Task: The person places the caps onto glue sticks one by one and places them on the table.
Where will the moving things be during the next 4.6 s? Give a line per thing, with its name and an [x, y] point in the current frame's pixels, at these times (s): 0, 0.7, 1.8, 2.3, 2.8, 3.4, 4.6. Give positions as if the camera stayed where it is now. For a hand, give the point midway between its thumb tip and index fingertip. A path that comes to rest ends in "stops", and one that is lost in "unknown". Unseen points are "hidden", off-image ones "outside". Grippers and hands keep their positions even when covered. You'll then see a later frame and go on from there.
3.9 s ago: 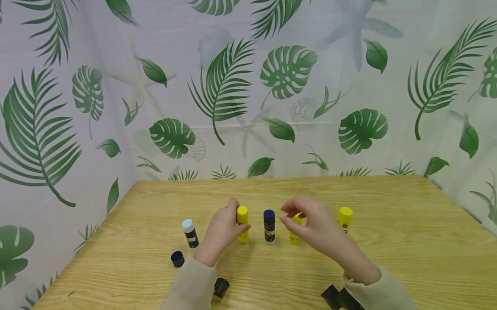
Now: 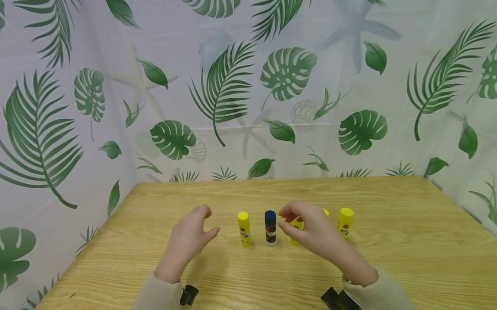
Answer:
dark blue glue stick: [192, 236] [192, 236] [195, 238] [196, 226] [187, 212] [173, 215] [161, 216]
left hand: [226, 218] [213, 218] [212, 223] [212, 210] [200, 191] [196, 198] [186, 202]
right hand: [283, 216] [282, 217] [281, 218] [281, 218] [276, 221] [246, 233] [184, 251]

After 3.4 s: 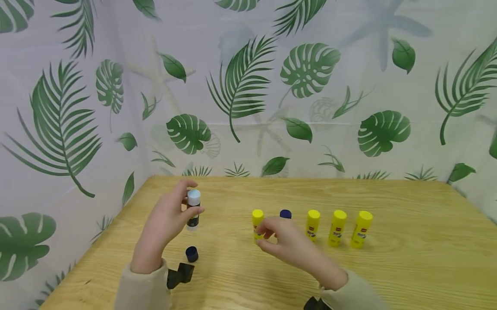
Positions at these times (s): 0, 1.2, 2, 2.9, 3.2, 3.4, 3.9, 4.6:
dark blue glue stick: [193, 210] [184, 211] [191, 213] [239, 211] [248, 217] [252, 216] [254, 210] [259, 211]
dark blue glue stick cap: [192, 254] [191, 253] [199, 257] [266, 225] [269, 216] [271, 213] [278, 206] [280, 207]
left hand: [212, 194] [204, 198] [212, 201] [256, 201] [265, 207] [268, 209] [271, 204] [277, 207]
right hand: [262, 232] [198, 247] [208, 251] [268, 222] [270, 213] [273, 209] [280, 203] [284, 205]

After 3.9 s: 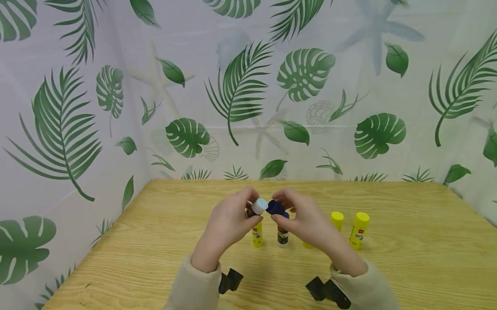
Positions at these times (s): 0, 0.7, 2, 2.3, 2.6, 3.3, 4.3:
dark blue glue stick: [251, 212] [256, 212] [255, 215] [255, 215] [255, 215] [233, 211] [231, 230]
dark blue glue stick cap: [275, 208] [277, 208] [268, 211] [268, 211] [269, 210] [234, 195] [230, 216]
left hand: [268, 206] [274, 208] [274, 207] [273, 208] [274, 210] [248, 196] [242, 215]
right hand: [277, 205] [281, 206] [274, 208] [273, 209] [271, 206] [272, 209] [270, 213]

